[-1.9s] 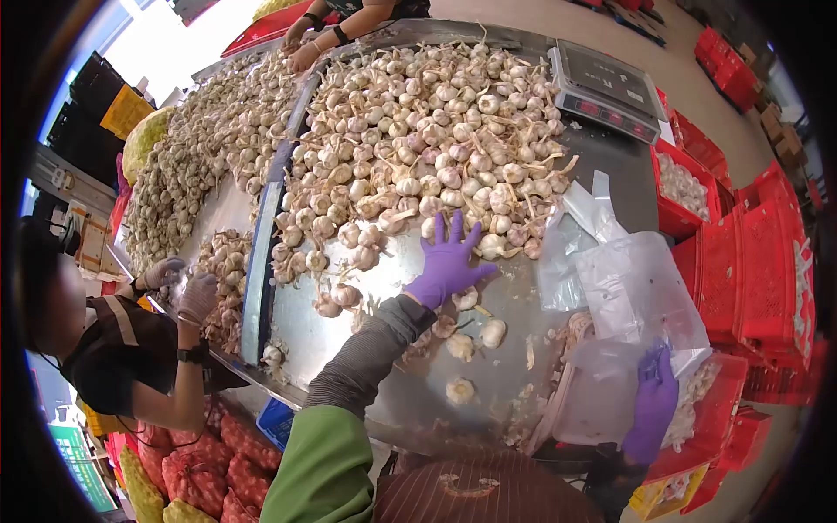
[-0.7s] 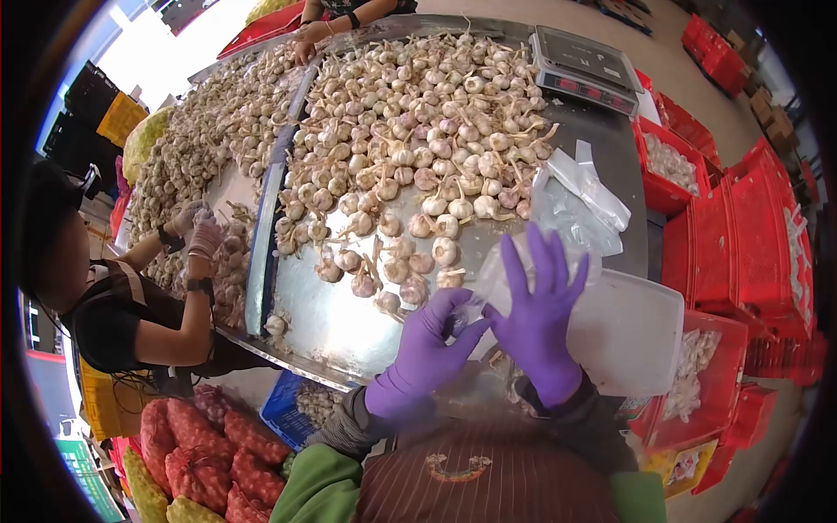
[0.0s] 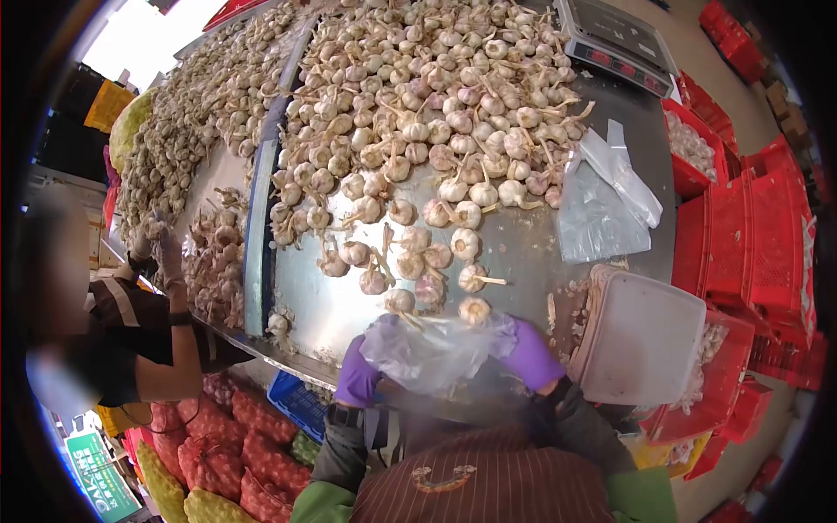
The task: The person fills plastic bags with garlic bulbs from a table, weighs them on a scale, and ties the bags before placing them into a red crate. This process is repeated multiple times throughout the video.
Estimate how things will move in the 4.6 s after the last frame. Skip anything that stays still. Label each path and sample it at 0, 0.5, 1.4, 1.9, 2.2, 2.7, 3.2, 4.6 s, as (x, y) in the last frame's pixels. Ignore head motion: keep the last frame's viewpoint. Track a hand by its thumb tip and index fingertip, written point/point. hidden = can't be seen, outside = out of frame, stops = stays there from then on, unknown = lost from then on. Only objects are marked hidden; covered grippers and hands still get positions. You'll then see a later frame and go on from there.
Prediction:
clear plastic bag: (438, 349) (430, 179) (698, 352) (690, 343) (694, 341) (699, 352) (686, 359) (731, 402)
handful of garlic bulbs: hidden hidden hidden (471, 153) (462, 171) (741, 330) hidden hidden
left hand: (391, 355)/(387, 333) (361, 134)/(371, 127) (549, 181)/(533, 153) (494, 166)/(481, 151) (477, 177)/(472, 165) (731, 350)/(749, 340) (639, 364)/(648, 341) (739, 419)/(748, 415)
right hand: (495, 335)/(485, 319) (496, 130)/(493, 130) (747, 339)/(739, 334) (742, 329)/(733, 325) (741, 322)/(733, 316) (745, 331)/(735, 326) (745, 389)/(740, 378) (732, 392)/(729, 378)

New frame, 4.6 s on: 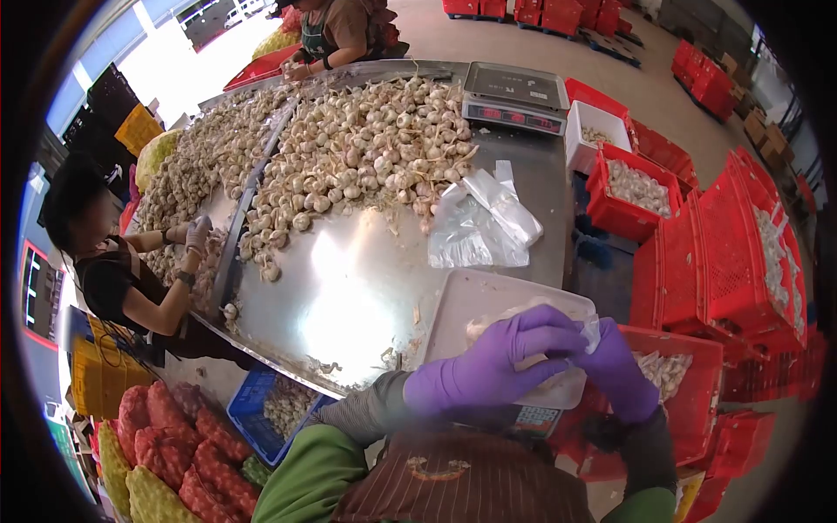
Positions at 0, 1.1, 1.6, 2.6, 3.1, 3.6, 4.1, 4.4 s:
clear plastic bag: (536, 343) (556, 344) (570, 345) (605, 412) (655, 402) hidden hidden hidden
clear plastic bag: hidden hidden hidden hidden hidden (481, 236) (368, 162) (407, 251)
left hand: (564, 367)/(578, 359) (542, 330)/(549, 318) (536, 309)/(543, 310) (585, 378)/(581, 349) (538, 297)/(537, 297) (475, 231)/(474, 223) (340, 167)/(348, 167) (346, 178)/(361, 178)
right hand: (562, 344)/(552, 328) (539, 315)/(533, 308) (538, 344)/(539, 332) (617, 417)/(615, 396) (657, 414)/(657, 403) (569, 222)/(565, 223) (500, 219)/(497, 198) (470, 253)/(473, 228)

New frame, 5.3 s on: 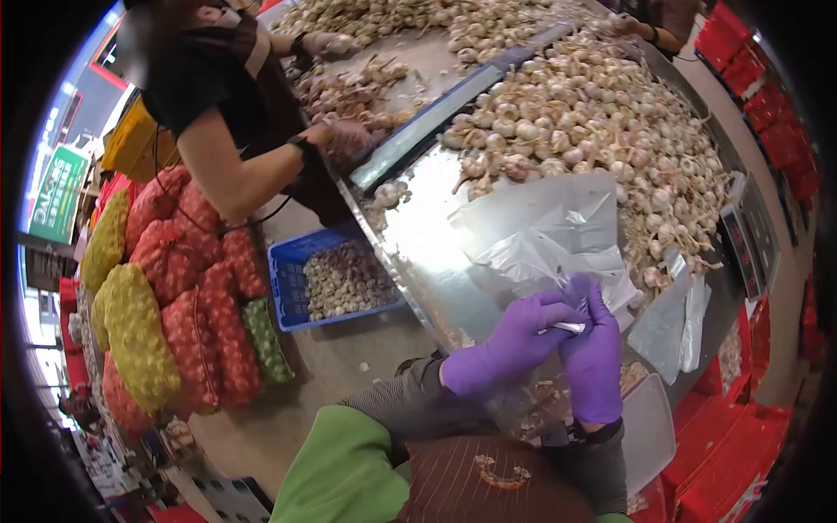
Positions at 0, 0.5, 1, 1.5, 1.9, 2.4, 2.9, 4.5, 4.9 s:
clear plastic bag: (556, 246) (523, 244) (457, 305) (432, 309) (416, 312) (428, 289) hidden (412, 303) (516, 318)
left hand: (565, 332)/(579, 317) (336, 356)/(334, 347) (350, 412)/(353, 417) (371, 495)/(376, 495) (365, 489)/(369, 492) (374, 370)/(373, 373) (430, 309)/(427, 297) (360, 424)/(363, 426) (359, 345)/(361, 341)
right hand: (597, 285)/(573, 279) (569, 255)/(562, 239) (458, 341)/(454, 323) (447, 338)/(458, 331) (430, 343)/(428, 329) (417, 321)/(426, 307) (465, 307)/(472, 296) (421, 324)/(416, 313) (527, 365)/(532, 346)

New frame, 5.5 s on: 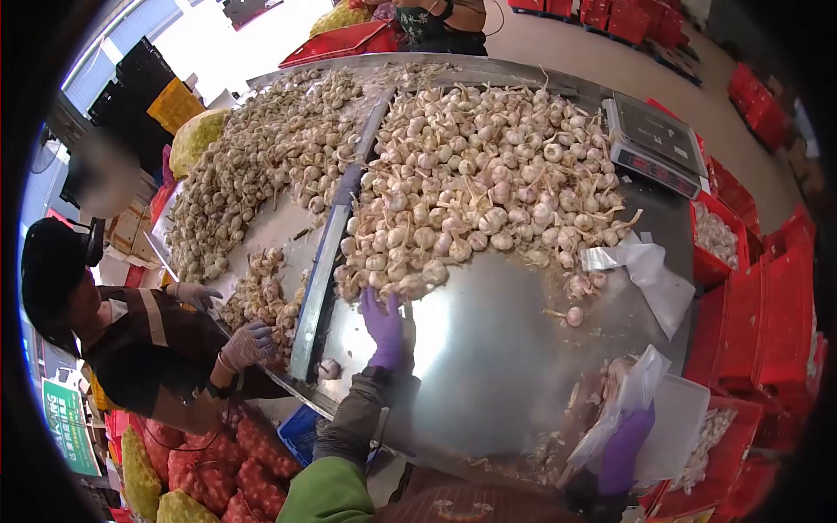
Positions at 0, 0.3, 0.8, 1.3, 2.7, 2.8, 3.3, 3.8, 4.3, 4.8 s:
clear plastic bag: (624, 403) (604, 395) (586, 383) (561, 357) (527, 403) (527, 401) (530, 405) (529, 395) (536, 398) (553, 387)
garlic bulb: (330, 369) (330, 369) (330, 369) (330, 369) (330, 369) (330, 369) (330, 369) (330, 369) (335, 346) (393, 347)
left hand: (396, 298)/(368, 287) (387, 214)/(369, 201) (378, 253)/(362, 231) (457, 377)/(459, 335) (375, 424)/(370, 419) (341, 433)/(336, 429) (412, 372)/(403, 366) (293, 477)/(288, 470) (364, 353)/(365, 349) (375, 343)/(373, 325)
right hand: (635, 408)/(640, 385) (610, 405)/(623, 386) (601, 382)/(602, 367) (576, 370)/(579, 357) (561, 402)/(564, 393) (564, 400)/(567, 392) (560, 402)/(563, 396) (560, 394)/(560, 383) (580, 413)/(579, 407) (575, 406)/(574, 397)

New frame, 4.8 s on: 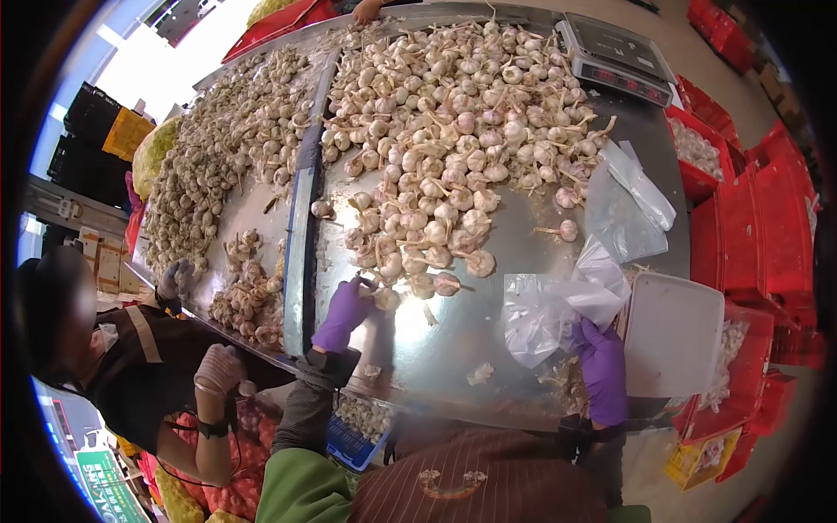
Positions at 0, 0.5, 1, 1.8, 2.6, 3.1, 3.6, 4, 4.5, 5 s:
clear plastic bag: (562, 303) (534, 290) (520, 286) (511, 302) (447, 333) (432, 326) (435, 215) (458, 224) (712, 343) (705, 343)
garlic bulb: (386, 299) (393, 306) (403, 317) hidden hidden hidden hidden hidden hidden hidden
garlic bulb: hidden (412, 215) (313, 408) hidden hidden hidden hidden hidden hidden hidden
left hand: (366, 298)/(359, 280) (422, 216)/(416, 203) (301, 402)/(293, 378) (493, 318)/(494, 312) (356, 337)/(359, 320) (378, 328)/(375, 307) (370, 200)/(378, 192) (381, 203)/(393, 198) (668, 296)/(671, 287) (661, 312)/(653, 289)
right hand: (591, 321)/(587, 311) (572, 324)/(570, 313) (552, 313)/(551, 305) (522, 309)/(529, 308) (531, 313)/(532, 307) (491, 300)/(480, 294) (499, 173)/(493, 175) (532, 204)/(528, 203) (752, 333)/(745, 328) (763, 365)/(755, 356)

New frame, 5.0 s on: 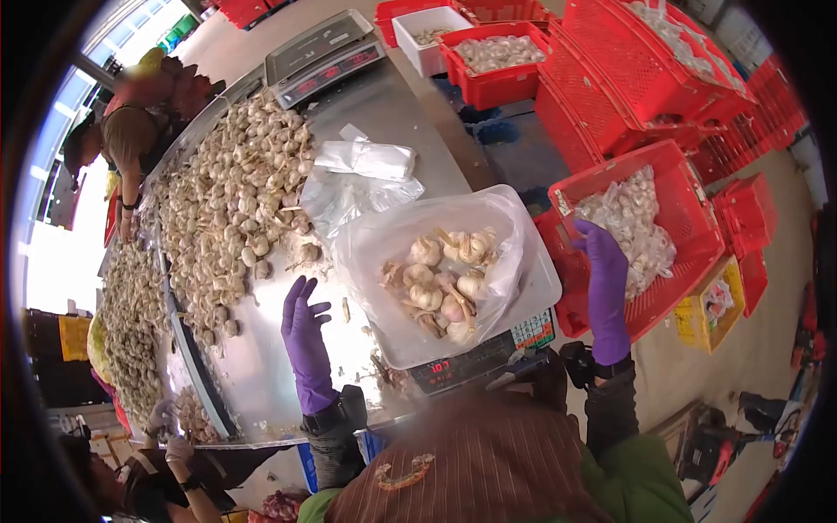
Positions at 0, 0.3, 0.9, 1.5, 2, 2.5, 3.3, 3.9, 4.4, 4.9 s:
clear plastic bag: (435, 275) (435, 275) (435, 275) (436, 282) (358, 358) (433, 308) (465, 276) (444, 299) (461, 288) (497, 276)
left hand: (307, 300)/(309, 279) (319, 333)/(312, 320) (256, 331)/(215, 317) (370, 330)/(353, 310) (328, 349)/(327, 314) (429, 291)/(418, 241) (440, 279)/(438, 253) (440, 263)/(456, 241) (411, 229)/(422, 226) (474, 244)/(477, 251)
right hand: (594, 232)/(581, 226) (619, 209)/(599, 214) (641, 239)/(623, 242) (562, 252)/(560, 237) (453, 339)/(403, 232) (473, 272)/(441, 258) (480, 277)/(470, 263) (460, 285)/(457, 279) (487, 295)/(470, 258) (446, 287)/(453, 259)

